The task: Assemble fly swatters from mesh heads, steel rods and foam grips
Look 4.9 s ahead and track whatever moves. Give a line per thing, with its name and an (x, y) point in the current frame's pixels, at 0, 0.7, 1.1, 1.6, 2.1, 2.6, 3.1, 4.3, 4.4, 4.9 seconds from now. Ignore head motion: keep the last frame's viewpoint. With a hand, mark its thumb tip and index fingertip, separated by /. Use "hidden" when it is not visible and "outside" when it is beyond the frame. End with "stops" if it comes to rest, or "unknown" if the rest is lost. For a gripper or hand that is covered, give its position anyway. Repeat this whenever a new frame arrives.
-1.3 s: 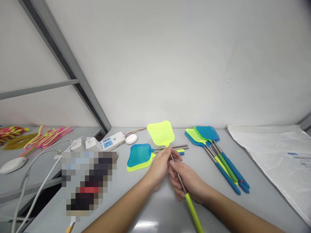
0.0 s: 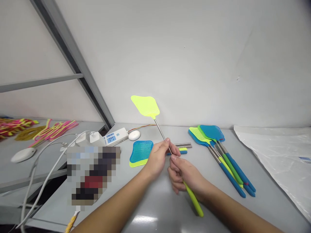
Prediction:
lime green telescopic fly swatter: (168, 148) (170, 147) (164, 146) (156, 127) (159, 117) (156, 121) (146, 118) (145, 108) (147, 109) (142, 104)
left hand: (170, 138)/(175, 153) (169, 138)/(178, 151) (163, 136)/(168, 150) (158, 121)/(164, 135) (154, 101)/(163, 115) (167, 136)/(173, 150) (153, 124)/(161, 140) (155, 114)/(161, 132) (155, 110)/(160, 128) (178, 145)/(187, 161)
right hand: (173, 157)/(177, 172) (176, 158)/(181, 176) (172, 162)/(177, 178) (173, 162)/(180, 181) (177, 160)/(183, 180) (174, 162)/(179, 181) (171, 169)/(178, 191) (177, 166)/(186, 188) (181, 172)/(190, 195) (184, 164)/(197, 188)

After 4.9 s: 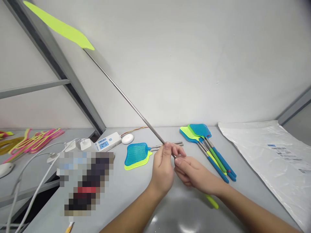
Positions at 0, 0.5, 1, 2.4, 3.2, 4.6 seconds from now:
lime green telescopic fly swatter: (135, 109) (131, 112) (127, 110) (136, 118) (140, 120) (142, 132)
left hand: (169, 144)/(178, 158) (161, 139)/(172, 148) (159, 139)/(168, 150) (179, 154)/(190, 166) (178, 150)/(187, 160) (157, 138)/(169, 147)
right hand: (176, 161)/(188, 180) (184, 169)/(190, 185) (186, 173)/(196, 189) (204, 187)/(207, 197) (206, 186)/(213, 200) (207, 184)/(216, 198)

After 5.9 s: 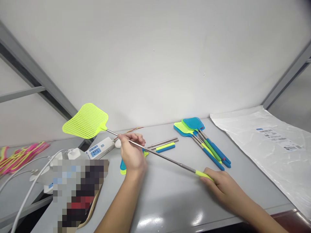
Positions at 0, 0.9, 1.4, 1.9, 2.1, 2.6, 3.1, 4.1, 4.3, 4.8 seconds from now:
lime green telescopic fly swatter: (145, 149) (168, 153) (184, 159) (166, 153) (160, 147) (162, 150) (169, 146) (199, 135) (197, 135) (199, 137)
left hand: (119, 135)/(135, 139) (138, 138)/(152, 142) (171, 148)/(187, 157) (153, 140)/(166, 148) (147, 139)/(160, 147) (151, 138)/(161, 143) (161, 138)/(169, 141) (180, 150)/(181, 160) (173, 146)/(173, 153) (153, 145)/(154, 148)
right hand: (201, 177)/(210, 187) (202, 175)/(212, 186) (192, 172)/(202, 184) (177, 157)/(187, 173) (168, 156)/(178, 166) (171, 155)/(175, 170) (180, 156)/(178, 155) (204, 138)/(204, 139) (197, 138)/(198, 137) (168, 151)/(167, 150)

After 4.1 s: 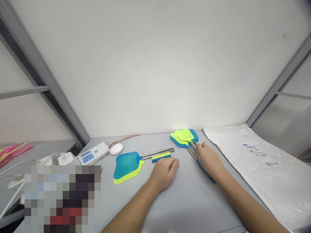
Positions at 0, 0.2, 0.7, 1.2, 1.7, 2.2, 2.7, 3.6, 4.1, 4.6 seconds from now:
steel rod: (158, 152) (158, 152) (158, 152) (154, 150) (146, 140) (142, 149) (147, 147) (155, 154) (157, 147) (181, 143)
left hand: (178, 160)/(178, 170) (172, 156)/(170, 163) (151, 154)/(151, 156) (151, 150)/(151, 152) (130, 137)/(132, 139) (110, 139)/(119, 143) (114, 136)/(122, 143) (151, 145)/(158, 155) (160, 149)/(168, 153) (170, 156)/(176, 152)
right hand: (199, 150)/(199, 151) (193, 150)/(194, 149) (165, 161)/(164, 160) (163, 164)/(164, 162) (166, 156)/(165, 156) (162, 164)/(161, 165) (163, 164)/(165, 170) (164, 168)/(167, 178) (161, 164)/(157, 165) (178, 141)/(175, 144)

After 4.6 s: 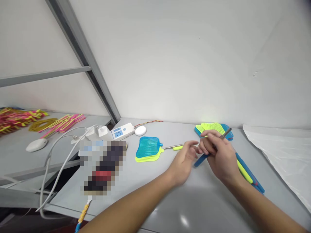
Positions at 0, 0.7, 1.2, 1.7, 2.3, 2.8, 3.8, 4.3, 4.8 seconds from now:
steel rod: (220, 138) (233, 141) (226, 142) (225, 144) (226, 145) (226, 143) (224, 145) (225, 145) (233, 146)
blue foam grip: (202, 159) (212, 151) (213, 156) (213, 158) (213, 161) (214, 157) (214, 161) (213, 161) (215, 165)
left hand: (195, 149)/(202, 147) (205, 158)/(200, 170) (206, 167)/(196, 172) (205, 170)/(194, 173) (208, 172)/(196, 176) (205, 170)/(203, 166) (208, 171)/(204, 168) (208, 173)/(205, 168) (211, 179)/(201, 180)
right hand: (208, 134)/(204, 138) (242, 121)/(241, 128) (233, 124)/(233, 129) (231, 124)/(232, 130) (235, 121)/(232, 130) (227, 123)/(218, 136) (221, 130)/(220, 144) (225, 130)/(220, 142) (236, 129)/(230, 137)

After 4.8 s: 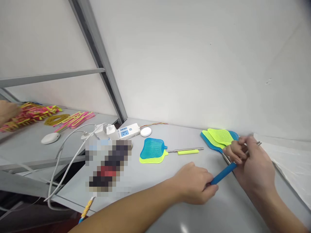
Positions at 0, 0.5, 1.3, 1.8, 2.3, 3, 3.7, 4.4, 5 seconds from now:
steel rod: (244, 155) (239, 142) (182, 168) (182, 165) (183, 164) (184, 165) (188, 166) (195, 155) (196, 155)
blue foam grip: (223, 174) (221, 167) (196, 177) (196, 175) (197, 174) (200, 174) (203, 172) hidden hidden
blue mesh swatter head: (153, 148) (153, 148) (156, 150) (155, 150) (152, 147) (151, 154) (157, 157) (168, 142) (170, 142)
left hand: (218, 189)/(207, 189) (220, 184)/(211, 187) (166, 132)/(163, 138) (167, 132)/(164, 138) (169, 127)/(164, 134) (179, 134)/(170, 141) (182, 135)/(175, 144) (174, 134)/(170, 135) (176, 134)/(172, 135)
right hand: (247, 137)/(241, 146) (225, 147)/(217, 151) (187, 173)/(191, 181) (187, 171)/(193, 180) (186, 171)/(194, 180) (190, 170)/(196, 177) (193, 170)/(192, 169) (202, 160)/(199, 158) (203, 160)/(201, 159)

